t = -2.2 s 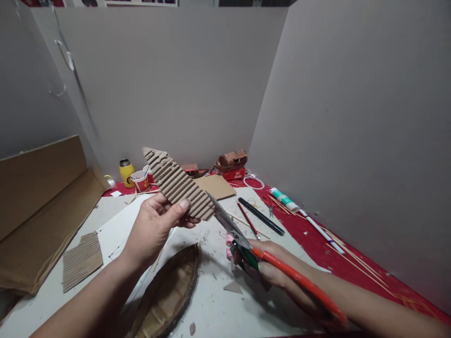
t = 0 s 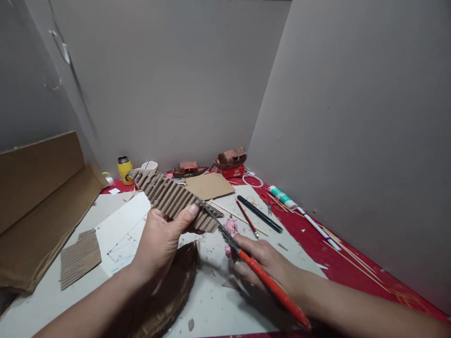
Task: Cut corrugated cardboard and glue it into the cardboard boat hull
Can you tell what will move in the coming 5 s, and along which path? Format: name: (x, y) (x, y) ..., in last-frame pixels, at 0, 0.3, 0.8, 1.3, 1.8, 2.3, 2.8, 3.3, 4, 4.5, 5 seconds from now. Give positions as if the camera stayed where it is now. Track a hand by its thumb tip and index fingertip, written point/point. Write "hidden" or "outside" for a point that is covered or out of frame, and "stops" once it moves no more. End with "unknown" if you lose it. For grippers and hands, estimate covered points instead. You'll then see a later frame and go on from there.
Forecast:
leaf-shaped corrugated cardboard piece: (174, 200) (177, 205) (185, 210) (199, 222) (208, 236) (213, 218) (223, 208) (202, 202) (196, 222) (192, 228) (194, 233)
scissors with orange and green handles: (241, 253) (244, 257) (246, 256) (247, 252) (243, 201) (260, 185) (270, 187) (272, 185) (240, 205) (233, 234) (236, 239)
left hand: (199, 205)/(197, 203) (202, 209)/(201, 206) (194, 203)/(191, 201) (203, 209)/(199, 207) (218, 232)/(221, 227) (197, 204)/(194, 229) (213, 218)/(211, 218) (189, 204)/(178, 214) (192, 198)/(191, 196) (188, 200)/(189, 192) (192, 201)/(194, 193)
right hand: (229, 264)/(234, 265) (232, 268)/(247, 275) (233, 265)/(241, 268) (235, 261)/(249, 267) (225, 216)/(228, 217) (232, 200)/(235, 199) (242, 197)/(245, 196) (244, 197)/(244, 198) (233, 220)/(233, 225) (227, 261)/(224, 246) (226, 258)/(228, 253)

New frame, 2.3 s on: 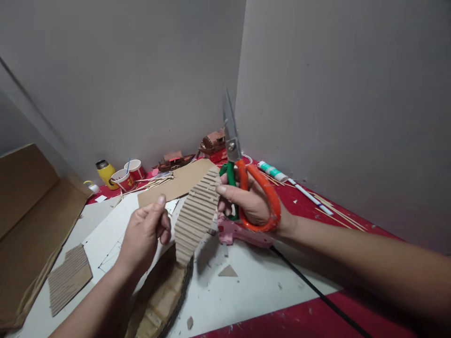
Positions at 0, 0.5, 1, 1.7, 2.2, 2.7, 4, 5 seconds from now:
leaf-shaped corrugated cardboard piece: (197, 214) (206, 201) (181, 200) (175, 225) (165, 236) (167, 241) (169, 253) (166, 261)
scissors with orange and green handles: (240, 169) (251, 169) (252, 167) (222, 195) (218, 228) (222, 233) (224, 233) (221, 242)
left hand: (176, 203)/(177, 230) (194, 215)/(196, 214) (167, 205)/(155, 218) (166, 199)/(167, 196) (156, 205)/(158, 194) (161, 204)/(164, 194) (162, 202)/(179, 196) (153, 198)/(161, 219)
right hand: (213, 191)/(217, 189) (223, 185)/(228, 183) (225, 185)/(227, 186) (215, 214)/(219, 217) (212, 261)/(211, 242) (213, 256)/(217, 248) (214, 246)/(220, 250) (210, 256)/(224, 263)

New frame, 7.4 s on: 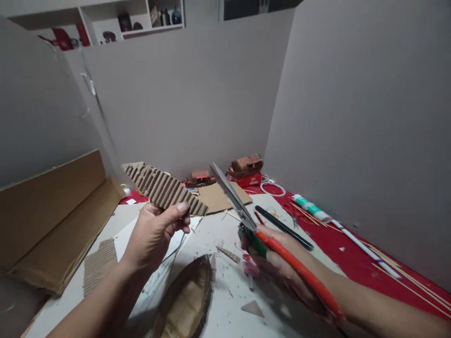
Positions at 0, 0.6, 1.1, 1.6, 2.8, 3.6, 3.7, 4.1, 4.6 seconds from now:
leaf-shaped corrugated cardboard piece: (165, 190) (164, 191) (165, 192) (168, 193) (165, 196) (166, 196) (166, 196) (167, 200) (168, 204)
scissors with orange and green handles: hidden (250, 252) (246, 254) (248, 254) (248, 262) (249, 266) (249, 267) (249, 263) (252, 268)
left hand: (189, 206)/(182, 208) (190, 208)/(185, 211) (191, 207)/(186, 212) (184, 200)/(186, 210) (193, 208)/(192, 214) (195, 211)/(191, 213) (196, 211)/(190, 213) (193, 208)/(193, 215) (197, 212)/(197, 218)

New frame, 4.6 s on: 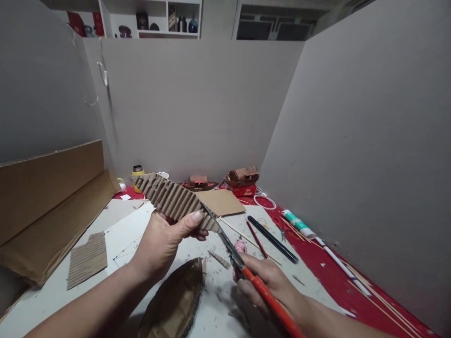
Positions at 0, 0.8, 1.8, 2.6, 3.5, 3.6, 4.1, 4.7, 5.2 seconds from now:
leaf-shaped corrugated cardboard piece: (175, 201) (184, 214) (228, 248) (188, 214) (192, 218) (192, 218) (197, 229) (200, 227) (207, 241)
scissors with orange and green handles: (246, 272) (248, 274) (264, 255) (248, 260) (248, 264) (247, 264) (244, 263) (249, 253) (245, 262)
left hand: (203, 212)/(201, 218) (217, 225)/(214, 230) (249, 263)/(247, 255) (194, 206)/(194, 206) (199, 209)/(197, 209) (197, 207)/(197, 209) (206, 215)/(208, 221) (200, 211)/(201, 218) (215, 224)/(216, 229)
right hand: (233, 279)/(247, 289) (233, 280)/(245, 286) (244, 278)/(245, 270) (241, 280)/(235, 269) (235, 271)/(245, 287) (236, 270)/(246, 288) (234, 275)/(238, 280) (238, 261)/(243, 270) (234, 270)/(243, 282)

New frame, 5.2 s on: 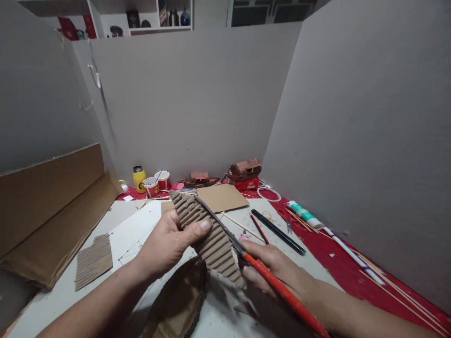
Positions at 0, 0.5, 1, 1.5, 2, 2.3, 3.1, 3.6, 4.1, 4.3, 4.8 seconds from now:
leaf-shaped corrugated cardboard piece: (206, 238) (208, 240) (211, 247) (213, 251) (214, 253) (200, 209) (238, 239) (210, 228) (197, 215) (198, 213) (198, 221)
scissors with orange and green handles: (247, 257) (248, 252) (249, 260) (250, 262) (246, 261) (266, 230) (295, 200) (267, 218) (244, 245) (244, 250) (244, 257)
left hand: (213, 221)/(216, 226) (204, 211)/(211, 223) (210, 219)/(215, 236) (212, 221)/(219, 241) (213, 221)/(211, 248) (196, 203)/(205, 225) (219, 234)/(223, 231) (210, 216)/(207, 215) (193, 202)/(185, 196) (193, 202)/(184, 197) (194, 202)/(192, 194)
right hand: (236, 266)/(247, 278) (237, 267)/(245, 270) (237, 270)/(241, 278) (238, 272)/(251, 283) (235, 268)/(249, 283) (254, 248)/(246, 248) (262, 219)/(262, 212) (254, 228)/(251, 231) (242, 258)/(241, 263) (238, 265)/(234, 266) (240, 271)/(243, 278)

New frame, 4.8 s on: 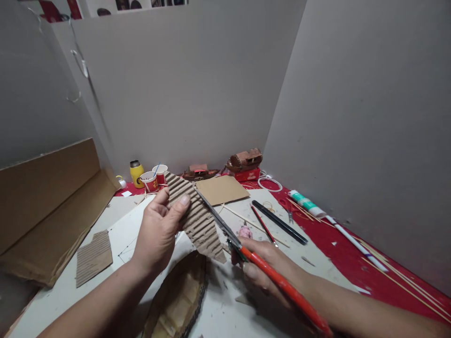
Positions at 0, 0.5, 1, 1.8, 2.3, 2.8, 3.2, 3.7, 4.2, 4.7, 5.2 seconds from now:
leaf-shaped corrugated cardboard piece: (195, 216) (195, 221) (205, 232) (209, 244) (212, 245) (210, 220) (211, 232) (180, 203) (182, 204) (183, 206) (185, 202)
scissors with orange and green handles: (244, 251) (244, 254) (245, 249) (244, 253) (248, 246) (263, 214) (257, 229) (247, 246) (251, 248) (249, 251) (261, 221)
left hand: (190, 196)/(188, 188) (193, 199)/(191, 191) (199, 204)/(200, 201) (200, 204)/(206, 203) (200, 204)/(208, 211) (194, 199)/(200, 203) (230, 230)/(225, 233) (194, 203)/(190, 204) (196, 204)/(191, 207) (197, 205)/(195, 206) (192, 199)/(195, 198)
right hand: (239, 266)/(243, 272) (236, 263)/(248, 276) (231, 261)/(243, 267) (232, 264)/(240, 271) (234, 255)/(249, 265) (245, 237)/(245, 235) (237, 253)/(244, 248) (249, 278)/(247, 267) (264, 273)/(250, 272) (240, 263)/(255, 273) (249, 238)/(252, 245)

